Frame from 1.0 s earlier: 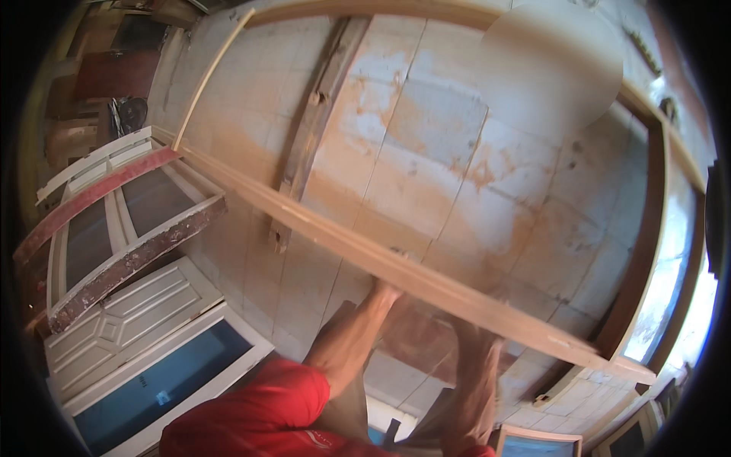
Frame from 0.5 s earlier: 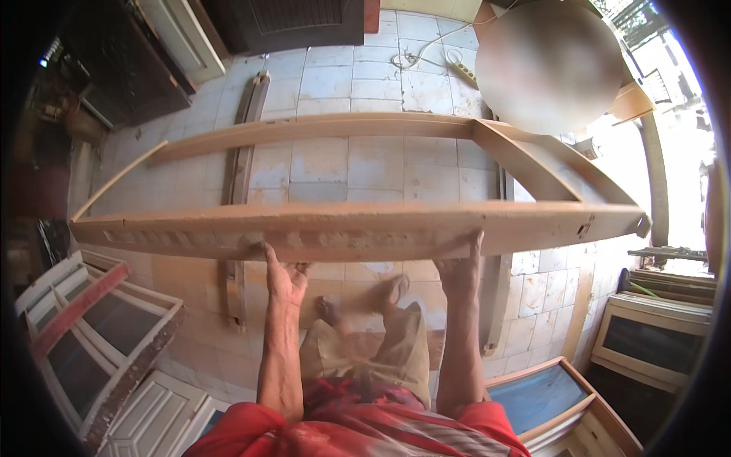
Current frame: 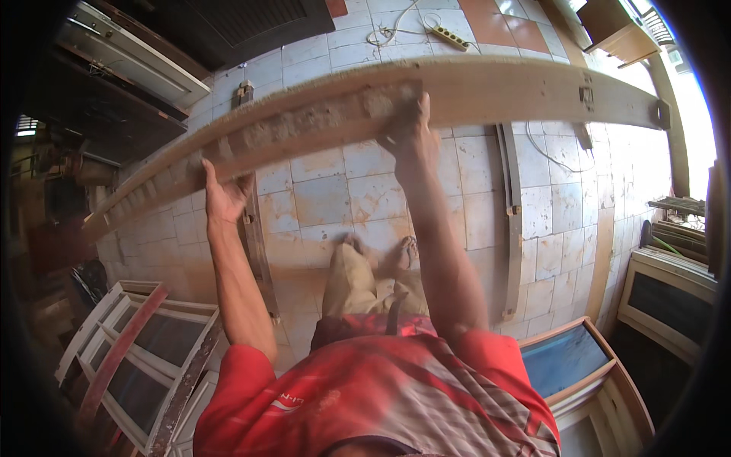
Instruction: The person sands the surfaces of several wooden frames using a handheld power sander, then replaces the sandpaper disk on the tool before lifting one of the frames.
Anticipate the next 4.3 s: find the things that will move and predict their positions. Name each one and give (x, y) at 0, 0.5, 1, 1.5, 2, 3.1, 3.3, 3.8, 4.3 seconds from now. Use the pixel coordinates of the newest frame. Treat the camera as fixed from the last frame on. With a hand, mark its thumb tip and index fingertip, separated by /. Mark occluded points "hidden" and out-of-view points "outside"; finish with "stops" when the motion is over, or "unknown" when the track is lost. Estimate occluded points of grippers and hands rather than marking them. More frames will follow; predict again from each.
large wooden door frame with glass transom: (326, 117) (326, 30) (306, 31) (269, 46) (309, 20) stops
left hand: (203, 160)/(232, 151) (197, 69)/(220, 73) (204, 52)/(217, 60) (194, 56)/(214, 61) (226, 72)/(250, 75) (431, 22)/(438, 40) outside/(448, 9) (437, 12)/(443, 19) (558, 168)/(550, 162)
right hand: (420, 100)/(397, 112) outside/(378, 19) outside/(378, 15) (470, 258)/(476, 266) (458, 254)/(456, 263) (547, 280)/(539, 285) (547, 296)/(536, 304) (577, 251)/(569, 261) (628, 214)/(622, 222)

